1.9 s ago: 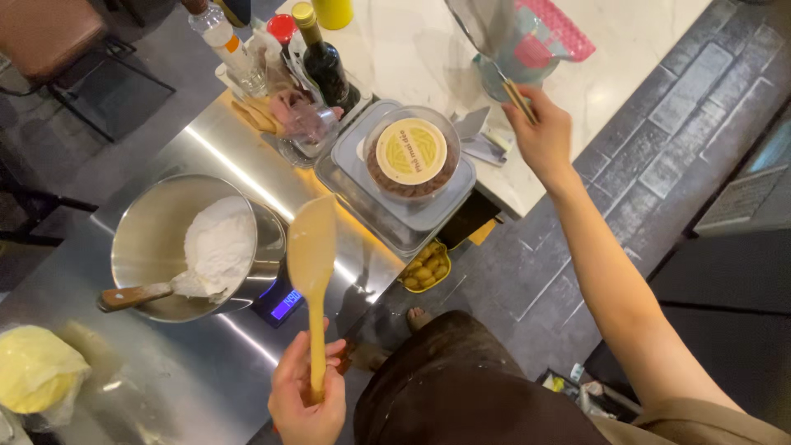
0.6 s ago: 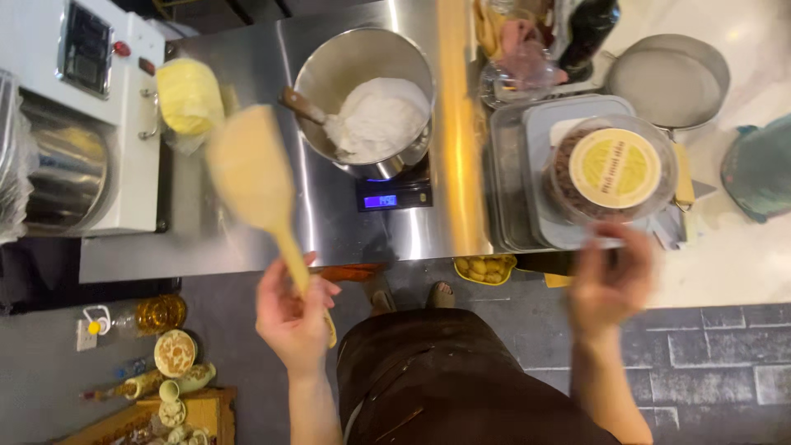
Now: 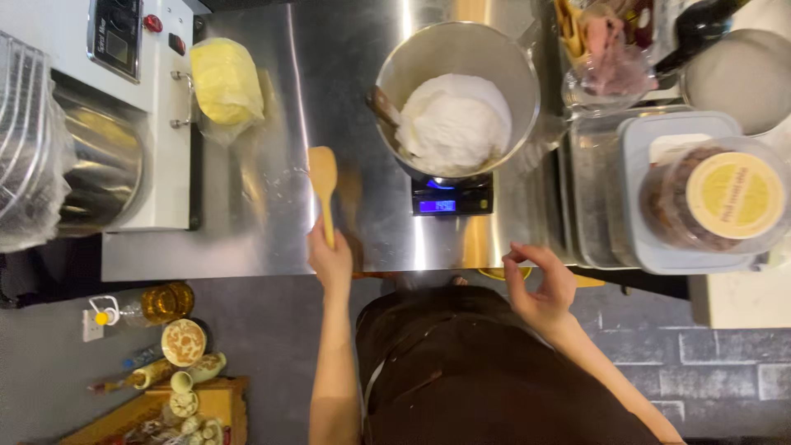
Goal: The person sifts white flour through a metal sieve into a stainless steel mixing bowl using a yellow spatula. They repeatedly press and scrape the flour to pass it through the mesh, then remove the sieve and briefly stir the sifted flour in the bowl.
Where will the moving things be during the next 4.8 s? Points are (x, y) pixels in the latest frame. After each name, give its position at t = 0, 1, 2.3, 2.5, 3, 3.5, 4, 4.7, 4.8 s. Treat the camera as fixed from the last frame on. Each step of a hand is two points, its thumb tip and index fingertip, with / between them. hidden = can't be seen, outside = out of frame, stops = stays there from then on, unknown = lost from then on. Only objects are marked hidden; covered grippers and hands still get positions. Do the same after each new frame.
yellow silicone spatula: (325, 200) (325, 194) (284, 228) stops
metal scraper with wooden handle: (399, 121) (399, 121) (391, 164) (418, 150) (401, 135) (414, 163) (413, 164) (405, 152) (405, 148)
left hand: (337, 230)/(322, 216) (333, 218)/(322, 208) (397, 153)/(387, 148) (439, 151)/(432, 133) (398, 195)/(386, 182) (385, 226)/(364, 230) (382, 232)/(376, 198) (380, 214)/(373, 183) (381, 216)/(375, 185)
right hand: (510, 258)/(520, 245) (595, 212)/(613, 202) (516, 148)/(560, 99) (485, 155)/(489, 100) (521, 119)/(538, 70) (525, 114)/(520, 92) (521, 117)/(517, 100) (528, 119)/(526, 103) (527, 120)/(525, 103)

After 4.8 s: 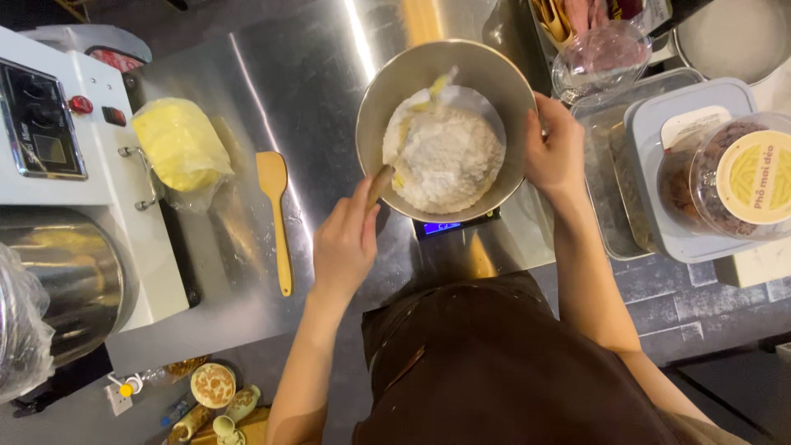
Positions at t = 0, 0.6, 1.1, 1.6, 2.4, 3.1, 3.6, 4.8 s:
stainless steel mixing bowl with flour: (447, 131) (447, 135) (356, 173) (346, 227) (307, 243) stops
metal scraper with wooden handle: (402, 140) (411, 145) (310, 154) (357, 232) (349, 243) (346, 248) (337, 246) (334, 246)
left hand: (375, 211)/(368, 178) (369, 204)/(367, 178) (292, 253)/(280, 222) (323, 297)/(306, 284) (318, 312)/(300, 297) (316, 314)/(298, 300) (310, 316)/(293, 301) (305, 315)/(289, 298)
right hand: (531, 113)/(529, 95) (512, 127)/(510, 93) (457, 160)/(463, 109) (420, 183)/(406, 152) (411, 216)/(423, 176) (395, 209)/(387, 177) (401, 202)/(392, 175) (401, 203)/(393, 175)

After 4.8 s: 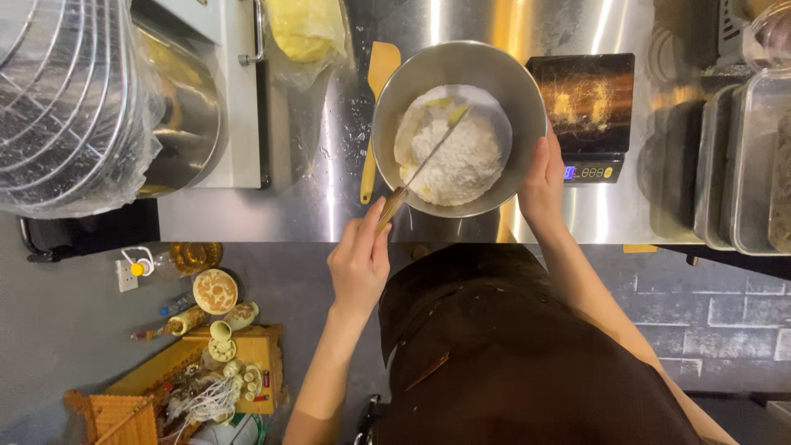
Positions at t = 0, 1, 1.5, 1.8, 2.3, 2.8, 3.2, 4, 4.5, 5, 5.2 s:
stainless steel mixing bowl with flour: (459, 130) (459, 130) (459, 130) (459, 130) (459, 130) (459, 130) (454, 132) (439, 138) (445, 132) (399, 156) (399, 156)
metal scraper with wooden handle: (419, 169) (422, 170) (417, 167) (431, 171) (434, 178) (419, 164) (409, 155) (351, 150) (349, 141) (406, 154) (450, 147)
left hand: (385, 226)/(380, 200) (387, 226)/(383, 201) (382, 226)/(377, 199) (389, 228)/(385, 203) (384, 232)/(394, 211) (384, 225)/(378, 200) (376, 216)/(372, 195) (273, 230)/(317, 203) (287, 230)/(324, 201) (398, 245)/(404, 205) (438, 247)/(435, 208)
right hand: (541, 133)/(531, 104) (539, 131)/(531, 103) (536, 129)/(527, 101) (535, 129)/(528, 100) (534, 130)/(524, 101) (533, 126)/(528, 95) (532, 125)/(526, 95) (489, 184)/(475, 176) (491, 180)/(477, 174) (489, 211)/(500, 171) (454, 213)/(433, 198)

